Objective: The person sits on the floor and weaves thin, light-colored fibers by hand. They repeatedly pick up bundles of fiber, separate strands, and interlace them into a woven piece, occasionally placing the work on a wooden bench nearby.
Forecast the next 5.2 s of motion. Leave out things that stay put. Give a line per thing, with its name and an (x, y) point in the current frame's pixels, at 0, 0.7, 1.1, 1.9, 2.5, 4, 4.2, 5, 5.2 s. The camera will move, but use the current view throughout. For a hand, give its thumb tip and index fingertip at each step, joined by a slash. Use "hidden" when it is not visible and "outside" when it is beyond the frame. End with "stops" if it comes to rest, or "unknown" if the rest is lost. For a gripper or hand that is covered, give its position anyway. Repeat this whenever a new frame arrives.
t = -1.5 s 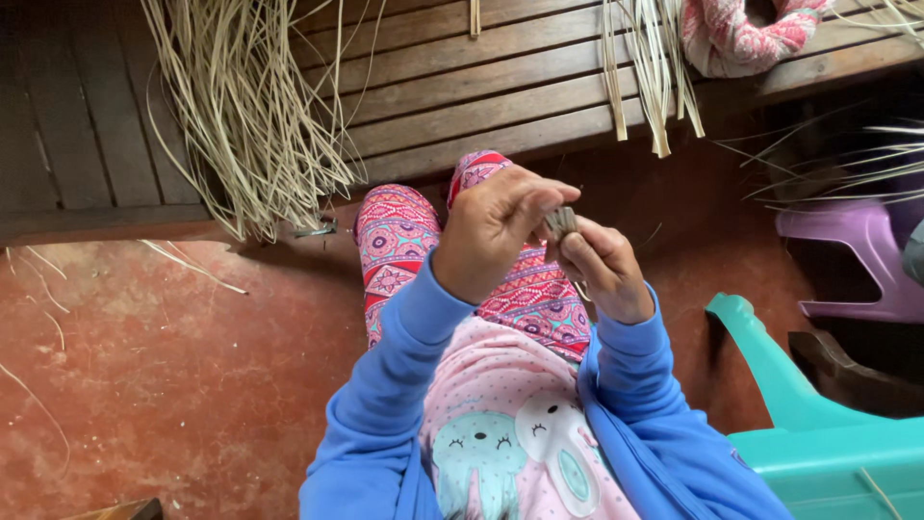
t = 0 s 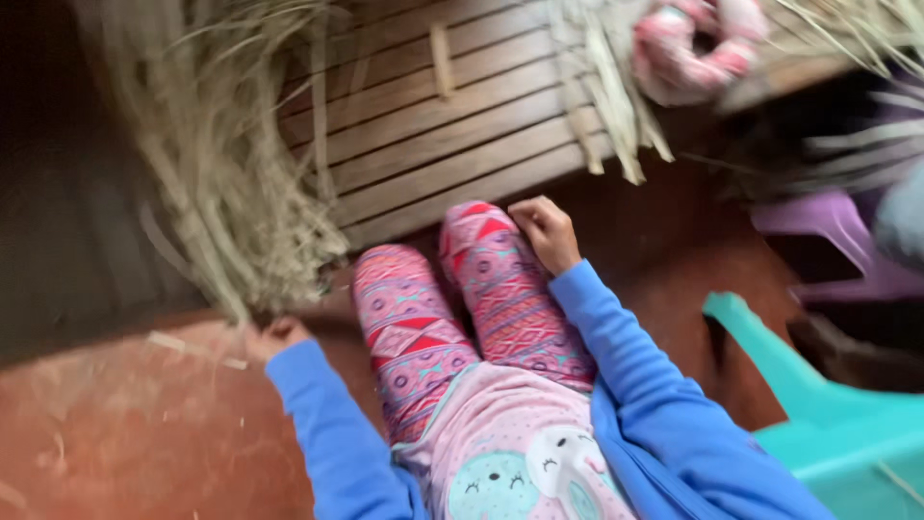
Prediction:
bundle of long pale fiber strips: (572, 90) (531, 61) (476, 106) (511, 132) (534, 199) (496, 200) (521, 198) (515, 214) (513, 204)
left hand: (245, 313)/(261, 327) (437, 275)/(432, 259) (470, 265)/(475, 265) (493, 206)/(478, 197) (525, 267)/(523, 253) (513, 256)/(512, 256) (531, 266)/(527, 254) (518, 249)/(519, 261) (520, 236)/(515, 242)
right hand: (515, 216)/(510, 211) (518, 193)/(515, 185) (480, 261)/(486, 241) (514, 233)/(493, 233) (539, 233)/(537, 243) (612, 243)/(605, 251) (540, 235)/(536, 234) (561, 239)/(550, 255) (606, 288)/(594, 298)

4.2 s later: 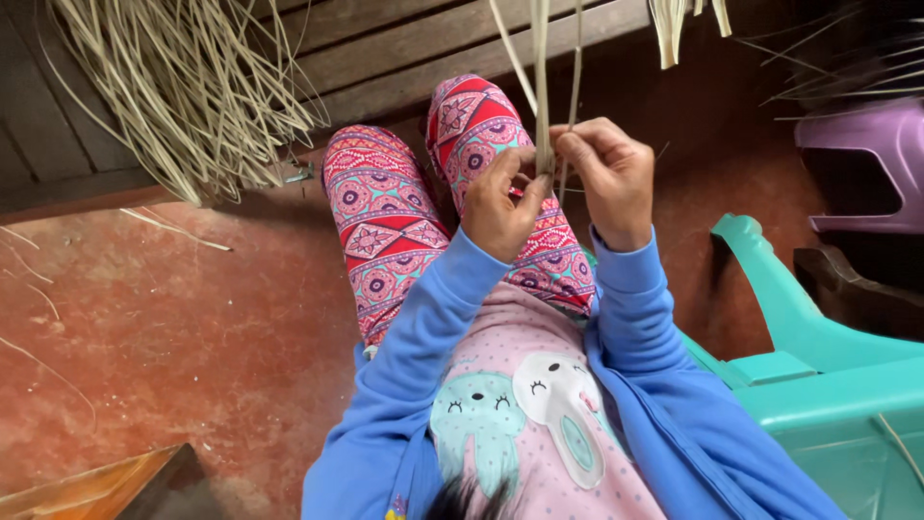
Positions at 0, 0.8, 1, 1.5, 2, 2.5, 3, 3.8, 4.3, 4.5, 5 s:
bundle of long pale fiber strips: (546, 79) (531, 103) (535, 85) (550, 85) (505, 95) (556, 86) (584, 91) (498, 42) (478, 22) (515, 26) (481, 25)
left hand: (545, 173)/(542, 158) (532, 151)/(532, 166) (537, 134)/(530, 141) (557, 164)/(553, 168) (525, 158)/(522, 166) (515, 143)/(518, 145) (536, 155)/(532, 162) (525, 65)/(549, 76) (545, 61)/(553, 49) (597, 83)/(608, 79) (563, 87)/(575, 78)
right hand: (563, 134)/(557, 133) (591, 144)/(572, 164) (642, 218)/(622, 227) (559, 132)/(560, 135) (632, 171)/(611, 190) (552, 151)/(549, 164) (573, 97)/(572, 113) (559, 163)/(563, 182) (768, 121)/(730, 64) (749, 102)/(704, 45) (651, 124)/(601, 139)

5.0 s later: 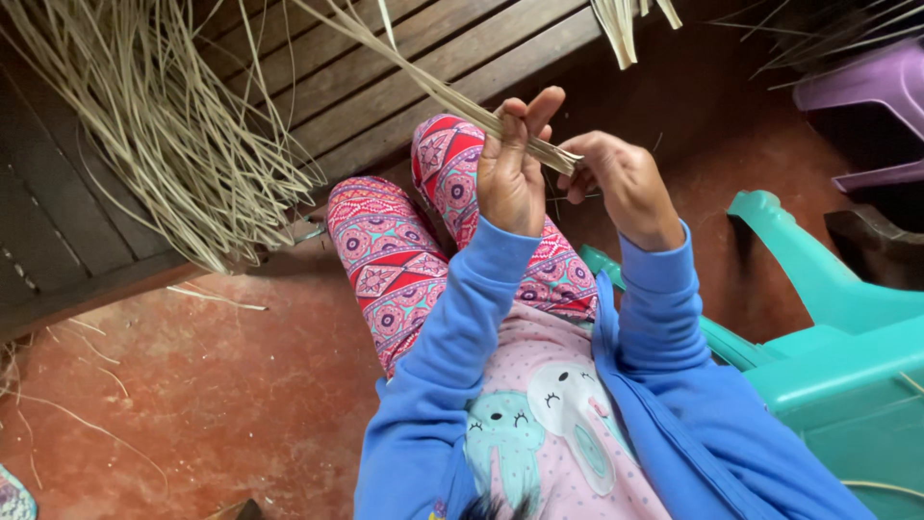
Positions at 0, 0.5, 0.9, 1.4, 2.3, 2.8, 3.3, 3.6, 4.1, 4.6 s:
bundle of long pale fiber strips: (426, 82) (446, 93) (425, 46) (397, 70) (412, 249) (441, 269) (405, 242) (434, 189) (455, 171) (433, 187)
left hand: (511, 119)/(520, 109) (505, 121)/(523, 116) (499, 172)/(511, 170) (436, 250)/(454, 259) unknown
right hand: (592, 137)/(556, 157) (587, 158)/(549, 169) (516, 201)/(490, 168) (399, 189)/(386, 204) (450, 96)/(444, 100) (489, 111)/(483, 114) (553, 77)/(546, 73) (451, 125)/(443, 130) (468, 137)/(459, 146) (448, 177)/(435, 181)

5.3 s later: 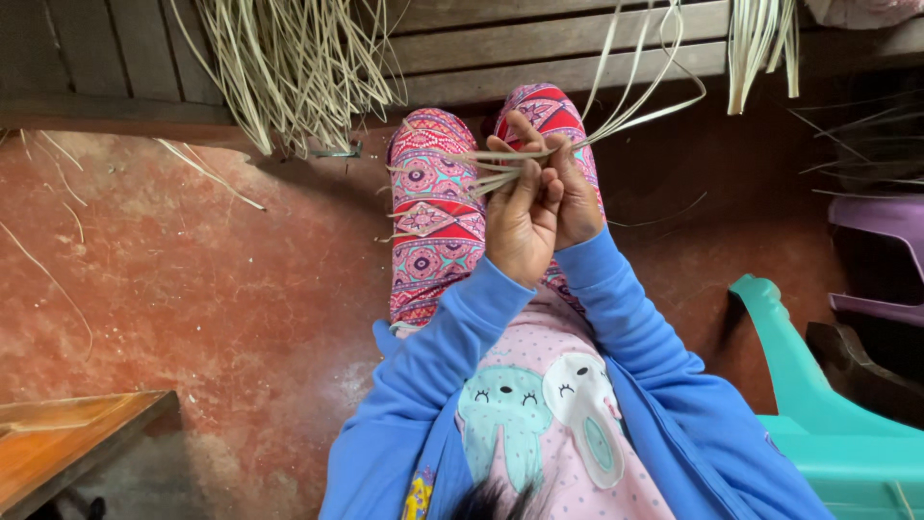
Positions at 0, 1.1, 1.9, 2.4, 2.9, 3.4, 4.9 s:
bundle of long pale fiber strips: (537, 156) (555, 216) (582, 169) (554, 166) (554, 201) (591, 200) (596, 207)
left hand: (533, 162)/(537, 145) (560, 244)/(565, 229) (255, 249)/(266, 247) (240, 224)/(240, 218) (237, 227)/(245, 230) (464, 152)/(481, 184) (576, 227)/(586, 237)
right hand: (546, 171)/(512, 162) (540, 233)/(521, 224) (755, 105)/(747, 98) (732, 114)/(727, 108) (836, 150)/(798, 147) (838, 109)/outside (573, 226)/(567, 201)

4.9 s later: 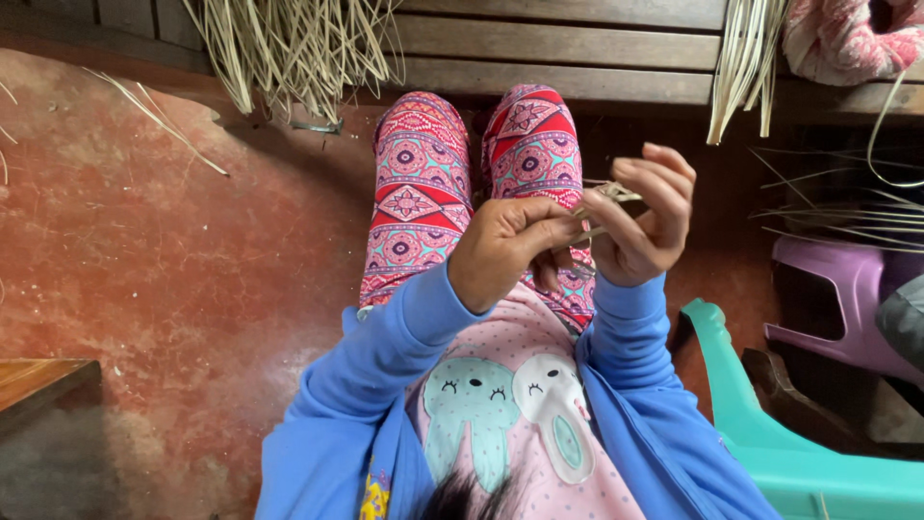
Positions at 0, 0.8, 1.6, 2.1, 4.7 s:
bundle of long pale fiber strips: (599, 205) (594, 203) (593, 228) (577, 190) outside
left hand: (575, 224)/(582, 235) (580, 228)/(584, 243) (588, 239)/(595, 232) (566, 199)/(575, 179) (428, 197)/(453, 166)
right hand: (579, 220)/(575, 195) (569, 242)/(584, 202) (590, 249)/(570, 195) (575, 204)/(550, 216) (855, 92)/(836, 86)

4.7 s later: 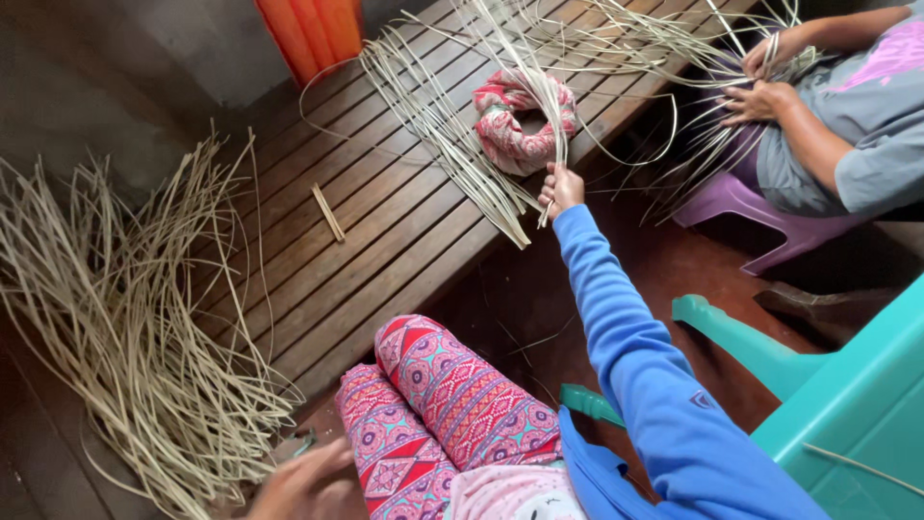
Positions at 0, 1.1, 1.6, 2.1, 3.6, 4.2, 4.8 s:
bundle of long pale fiber strips: (541, 94) hidden hidden (568, 209) (541, 103) (339, 277) (402, 335)
left hand: (363, 471)/(365, 431) (394, 388)/(368, 365) (473, 477)/(477, 480) (491, 469)/(489, 478) (448, 433)/(456, 420) (399, 330)/(411, 316) (309, 471)/(316, 465)

